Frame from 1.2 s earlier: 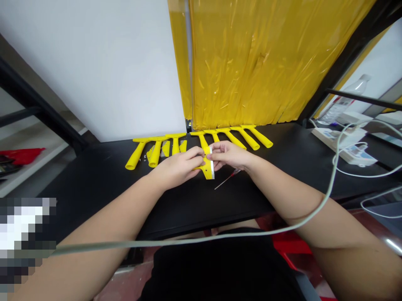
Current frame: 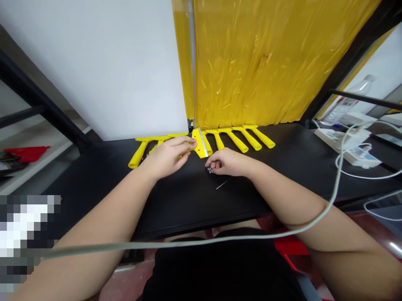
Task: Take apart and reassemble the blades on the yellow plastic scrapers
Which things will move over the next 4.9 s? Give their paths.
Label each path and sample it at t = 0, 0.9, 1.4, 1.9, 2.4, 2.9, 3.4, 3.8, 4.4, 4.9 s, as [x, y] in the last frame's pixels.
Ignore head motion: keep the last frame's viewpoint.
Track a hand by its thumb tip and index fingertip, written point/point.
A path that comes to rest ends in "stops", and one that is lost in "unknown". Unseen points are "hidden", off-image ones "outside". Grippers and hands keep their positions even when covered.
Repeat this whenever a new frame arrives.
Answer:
yellow plastic scraper with blade: [200, 145] [203, 149] [206, 151] [207, 150] [203, 148] [204, 148] [204, 148] [204, 148] [208, 154] [212, 160]
small metal screw: [208, 167] [214, 155] [207, 155] hidden hidden hidden hidden hidden hidden hidden
small metal screw: hidden hidden hidden hidden hidden hidden [207, 170] [207, 170] [215, 149] [212, 151]
left hand: [189, 153]/[198, 149] [193, 157]/[201, 154] [197, 159]/[207, 157] [198, 159]/[207, 156] [195, 156]/[201, 156] [195, 157]/[201, 157] [195, 157]/[201, 157] [195, 157]/[201, 156] [198, 161]/[205, 161] [201, 166]/[210, 166]
right hand: [215, 171]/[206, 170] [216, 160]/[214, 160] [206, 161]/[208, 157] [207, 160]/[213, 146] [215, 164]/[215, 162] [215, 172]/[213, 170] [212, 172]/[209, 170] [211, 173]/[208, 171] [216, 151]/[216, 151] [212, 152]/[217, 142]

